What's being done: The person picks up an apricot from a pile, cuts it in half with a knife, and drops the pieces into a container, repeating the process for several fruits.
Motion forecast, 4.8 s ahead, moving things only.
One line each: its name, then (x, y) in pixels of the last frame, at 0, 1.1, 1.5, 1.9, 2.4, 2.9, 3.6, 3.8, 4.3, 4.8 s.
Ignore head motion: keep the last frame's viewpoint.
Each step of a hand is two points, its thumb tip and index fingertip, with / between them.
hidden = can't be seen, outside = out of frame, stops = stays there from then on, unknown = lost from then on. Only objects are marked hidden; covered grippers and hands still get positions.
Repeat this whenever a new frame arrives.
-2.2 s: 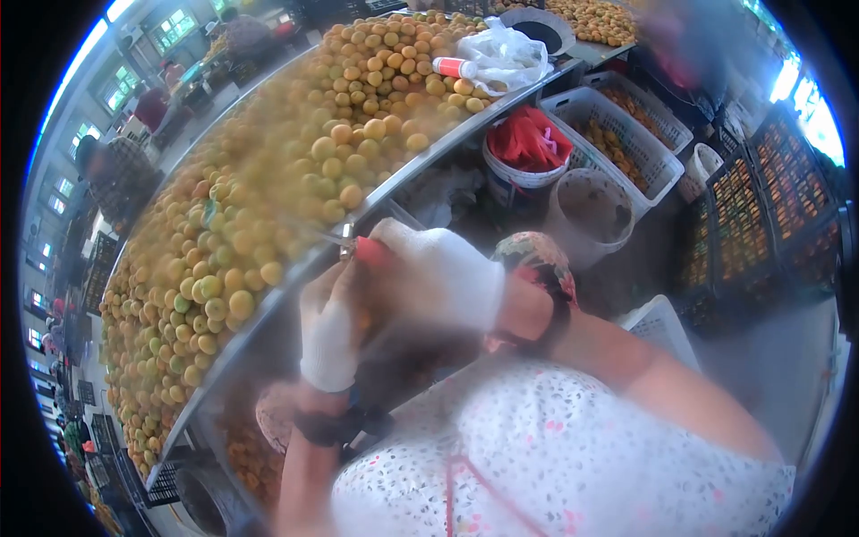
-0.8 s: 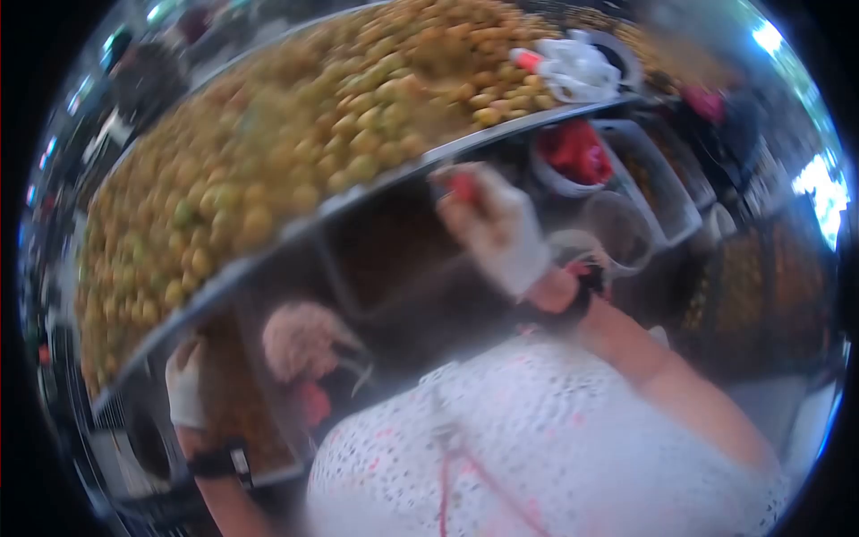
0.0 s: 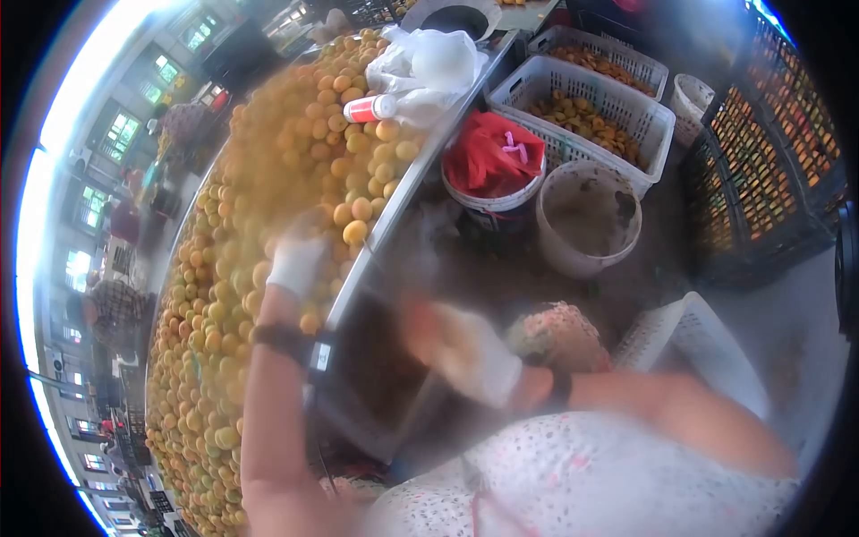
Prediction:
red-handled knife: (407, 311) (364, 424) (342, 479) (323, 464) (322, 471) (308, 499) (319, 492) (322, 490) (329, 485) (314, 490)
orange apricot: hidden (321, 434) (319, 490) (304, 496) (302, 475) (277, 522) (274, 495) (278, 484) (285, 479) (276, 461)
left hand: (330, 235)/(323, 213) (303, 452)/(315, 388) (301, 494)/(324, 474) (296, 508)/(300, 461) (259, 476)/(297, 448) (258, 531)/(271, 492) (248, 517)/(299, 472) (260, 507)/(308, 467) (279, 491)/(299, 469) (259, 498)/(275, 459)
right hand: (413, 341)/(414, 333) (378, 444)/(375, 426) (360, 503)/(357, 468) (343, 499)/(349, 481) (336, 475)/(369, 501) (344, 529)/(348, 516) (347, 486)/(351, 466) (346, 498)/(344, 474) (343, 503)/(338, 490) (338, 519)/(344, 503)

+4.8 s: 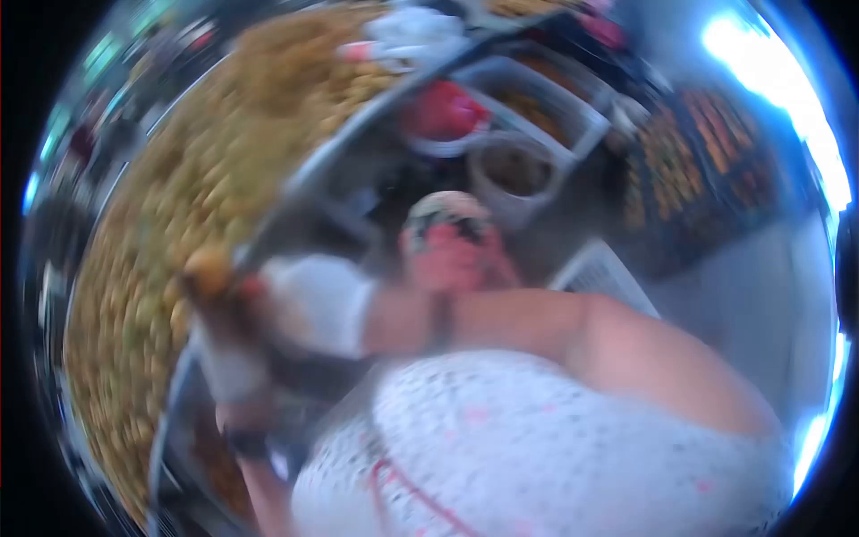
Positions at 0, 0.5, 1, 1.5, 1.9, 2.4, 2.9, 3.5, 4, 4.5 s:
red-handled knife: (242, 283) (263, 170) (311, 162) (247, 226) (244, 224) (202, 277) (197, 332) (196, 277) (200, 275) (203, 337)
orange apricot: (208, 270) hidden hidden hidden (260, 271) (259, 348) (262, 357) (231, 337) (223, 337) hidden
left hand: (179, 304)/(205, 279) (274, 226)/(266, 200) (320, 201)/(319, 210) (249, 244)/(276, 234) (219, 269)/(258, 268) (212, 305)/(246, 288) (210, 328)/(232, 313) (257, 343)/(247, 327) (233, 341)/(243, 331) (214, 363)/(236, 353)
right hand: (256, 326)/(265, 311) (286, 218)/(296, 209) (334, 199)/(346, 189) (282, 245)/(295, 216) (255, 263)/(261, 244) (228, 305)/(224, 286) (227, 346)/(201, 322) (210, 311)/(217, 317) (213, 316)/(214, 308) (249, 361)/(209, 344)

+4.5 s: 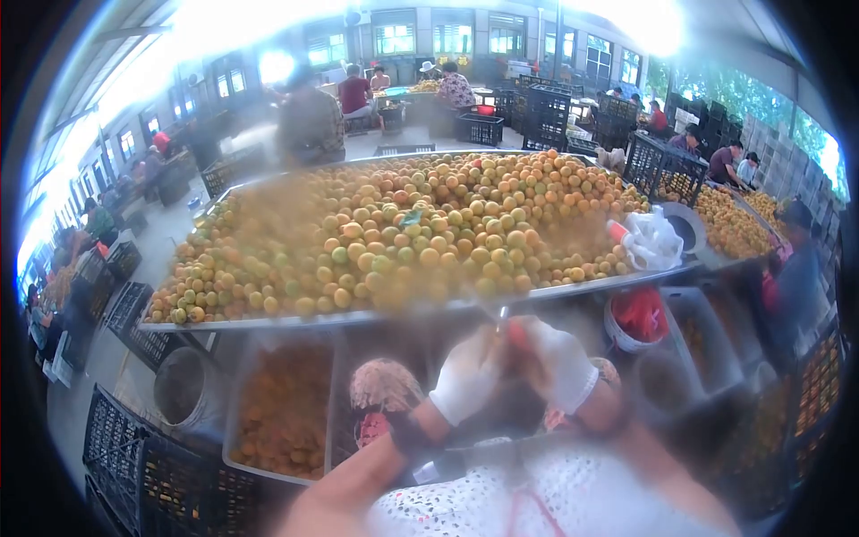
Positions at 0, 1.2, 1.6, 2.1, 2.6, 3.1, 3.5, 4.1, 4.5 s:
red-handled knife: (505, 322) (520, 315) (564, 300) (591, 304) (566, 309) (543, 322) (537, 321) (543, 316) (535, 313)
orange apricot: hidden hidden hidden hidden (548, 296) (536, 310) (530, 313) (534, 306) (530, 304)
left hand: (502, 338)/(501, 346) (272, 318)/(272, 316) (526, 250)/(523, 240) (539, 239)/(543, 234) (551, 306)/(551, 284) (541, 329)/(541, 303) (530, 333)/(540, 304) (535, 324)/(540, 299) (526, 326)/(537, 295)
right hand: (513, 356)/(507, 329) (524, 339)/(527, 334) (564, 324)/(564, 322) (589, 313)/(586, 313) (573, 324)/(571, 323) (546, 335)/(542, 342) (544, 331)/(541, 336) (546, 326)/(541, 335) (545, 318)/(531, 330)

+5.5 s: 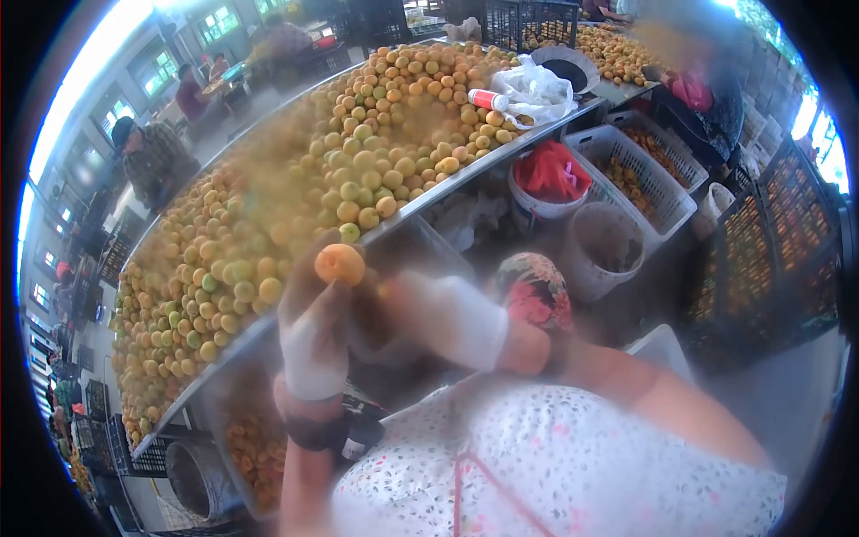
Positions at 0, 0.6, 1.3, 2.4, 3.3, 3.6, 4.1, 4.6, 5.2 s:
red-handled knife: (378, 286) (367, 262) (344, 305) hidden (244, 337) (259, 307) (293, 318) (257, 366) (276, 345)
orange apricot: (340, 266) (334, 254) (283, 301) (215, 412) (271, 375) (284, 371) (299, 375) (296, 389) (294, 406)
left hand: (334, 281)/(339, 235) (301, 261)/(343, 246) (264, 309)/(294, 293) (232, 428)/(206, 379) (244, 356)/(264, 346) (249, 349)/(280, 339) (290, 384)/(291, 354) (253, 401)/(276, 392) (261, 409)/(287, 402)
right hand: (389, 305)/(396, 306) (376, 299)/(387, 290) (345, 322)/(344, 320) (273, 343)/(250, 329) (262, 365)/(269, 350) (276, 343)/(285, 325) (304, 340)/(295, 324) (282, 398)/(263, 380) (300, 377)/(287, 366)

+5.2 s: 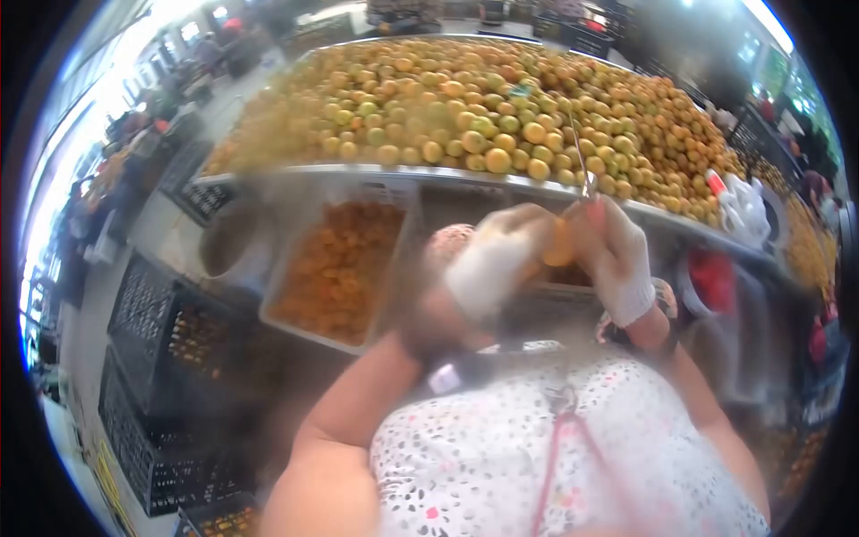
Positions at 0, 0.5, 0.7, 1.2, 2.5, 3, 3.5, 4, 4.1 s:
red-handled knife: (591, 192) (630, 217) (615, 217) (653, 227) (688, 237) (683, 232) (662, 202) (640, 205) (636, 200)
yellow apricot: hidden hidden hidden hidden hidden (653, 183) (640, 189) (608, 181) (605, 177)
left hand: (548, 218)/(557, 235) (319, 185)/(319, 183) (411, 135)/(414, 126) (575, 117)/(572, 117) (687, 189)/(686, 186) (659, 191)/(652, 169) (649, 199)/(636, 176) (615, 201)/(607, 162) (611, 201)/(602, 157)
right hand: (582, 229)/(578, 213) (626, 241)/(631, 237) (616, 241)/(620, 236) (650, 242)/(651, 239) (686, 247)/(680, 247) (678, 240)/(670, 235) (668, 217)/(655, 222) (628, 220)/(616, 209) (624, 218)/(610, 207)

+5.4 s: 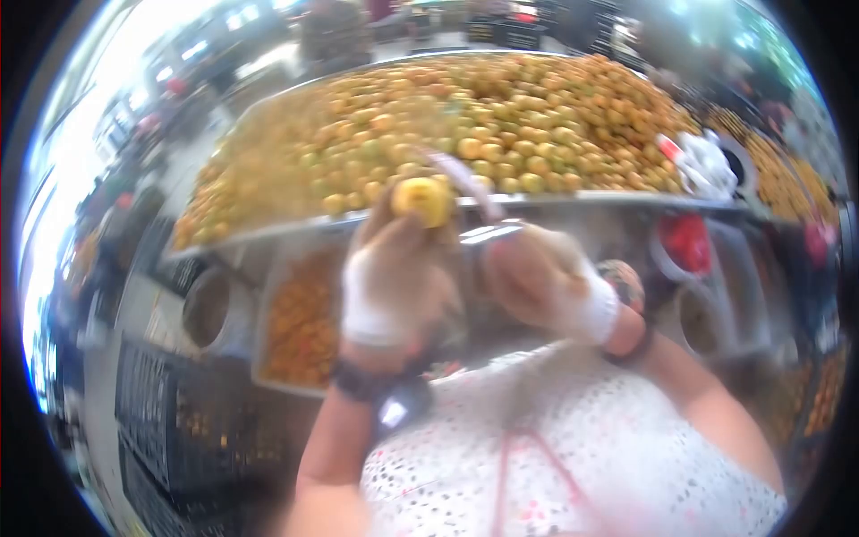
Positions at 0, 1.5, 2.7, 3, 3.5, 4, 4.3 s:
red-handled knife: (491, 224) hidden (527, 152) (484, 139) (376, 186) (389, 200) (396, 208)
yellow apricot: (423, 203) (508, 182) (518, 214) (469, 190) hidden hidden hidden
left hand: (409, 219)/(422, 188) (509, 184)/(527, 178) (511, 222)/(501, 168) (471, 201)/(485, 163) (374, 230)/(408, 224) (362, 227)/(398, 242) (383, 233)/(421, 234)
right hand: (496, 261)/(475, 249) (538, 245)/(543, 237) (523, 174)/(516, 181) (481, 170)/(481, 171) (383, 223)/(387, 212) (423, 214)/(411, 200) (410, 227)/(412, 233)

